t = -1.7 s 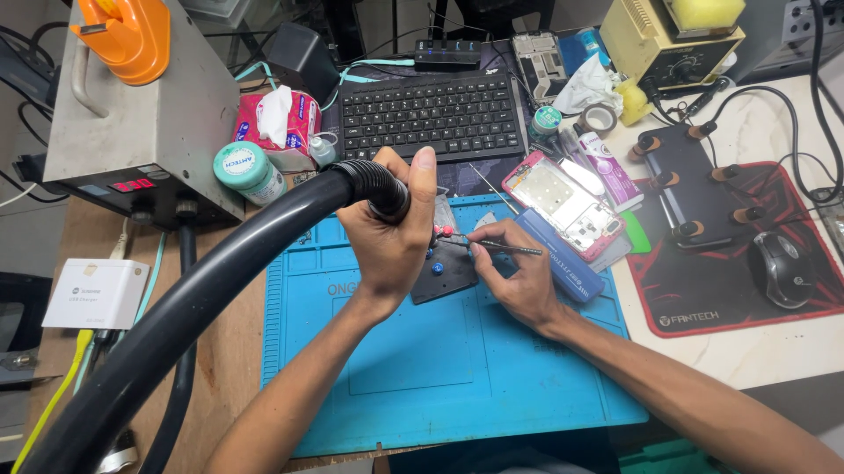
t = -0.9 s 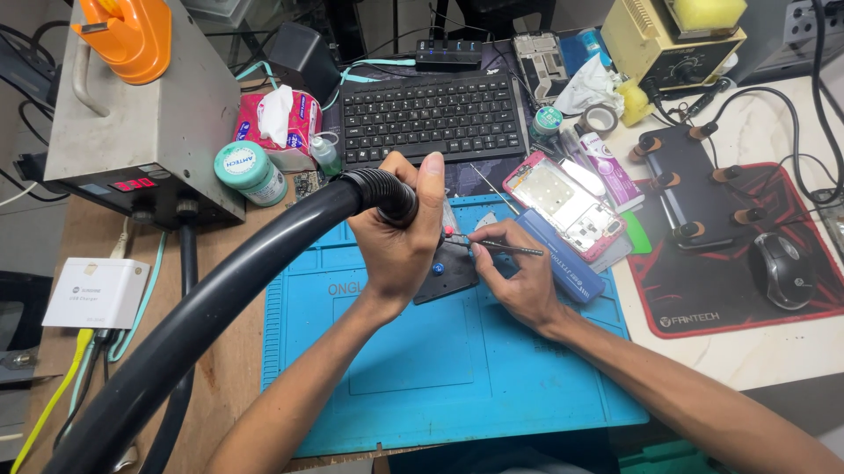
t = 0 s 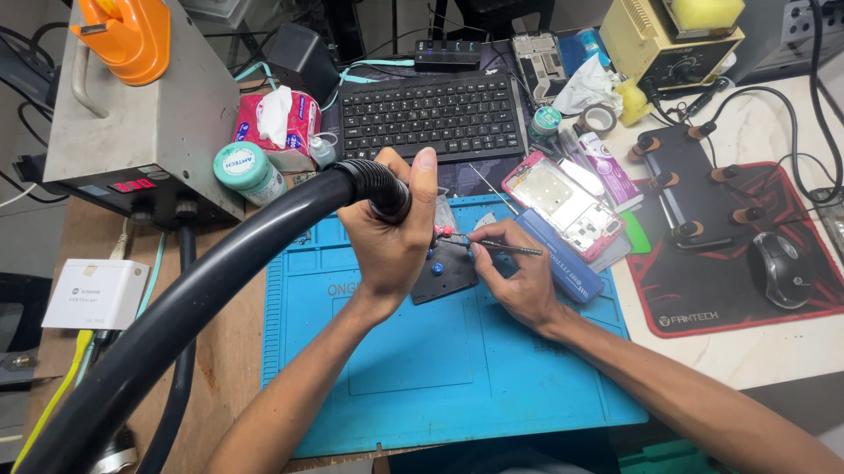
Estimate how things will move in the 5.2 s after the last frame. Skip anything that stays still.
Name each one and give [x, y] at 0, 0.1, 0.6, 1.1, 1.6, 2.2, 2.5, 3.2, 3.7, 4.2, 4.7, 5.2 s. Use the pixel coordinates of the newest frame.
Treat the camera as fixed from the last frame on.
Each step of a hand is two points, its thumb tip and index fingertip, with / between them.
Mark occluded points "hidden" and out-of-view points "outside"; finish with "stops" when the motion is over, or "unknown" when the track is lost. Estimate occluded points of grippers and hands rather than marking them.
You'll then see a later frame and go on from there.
black hot air gun with hose: [384, 191] [385, 190] [387, 196] [375, 185] [380, 188] [382, 194] [382, 196] [348, 217] stops
left hand: [429, 155]/[429, 201] [430, 155]/[429, 204] [433, 157]/[433, 204] [419, 152]/[423, 201] [425, 154]/[430, 200] [428, 156]/[431, 203] [428, 157]/[431, 203] [384, 166]/[395, 217] stops

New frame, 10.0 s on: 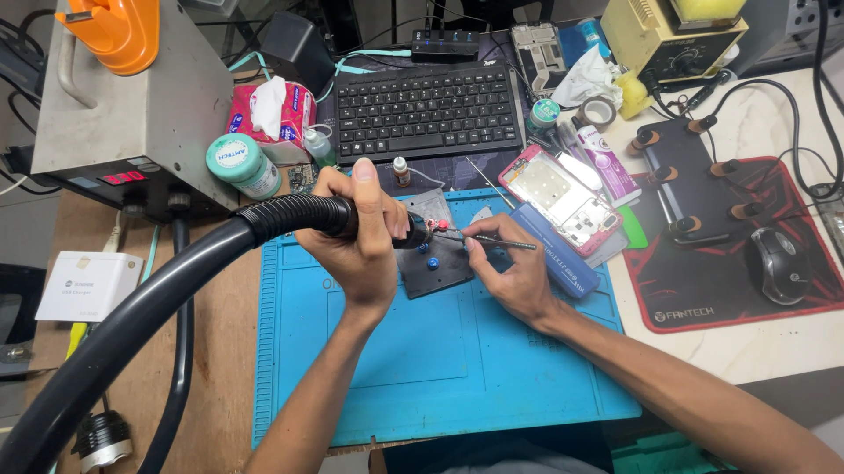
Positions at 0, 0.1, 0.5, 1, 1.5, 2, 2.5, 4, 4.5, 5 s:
black hot air gun with hose: [336, 219] [335, 218] [338, 216] [332, 216] [337, 218] [326, 215] [324, 213] [331, 216] [325, 218] [318, 215]
left hand: [366, 161]/[385, 209] [366, 162]/[384, 207] [369, 162]/[387, 207] [362, 162]/[381, 208] [368, 164]/[386, 208] [352, 160]/[375, 206] [352, 162]/[374, 207] [361, 161]/[380, 207] [354, 161]/[376, 207] [344, 160]/[368, 205]

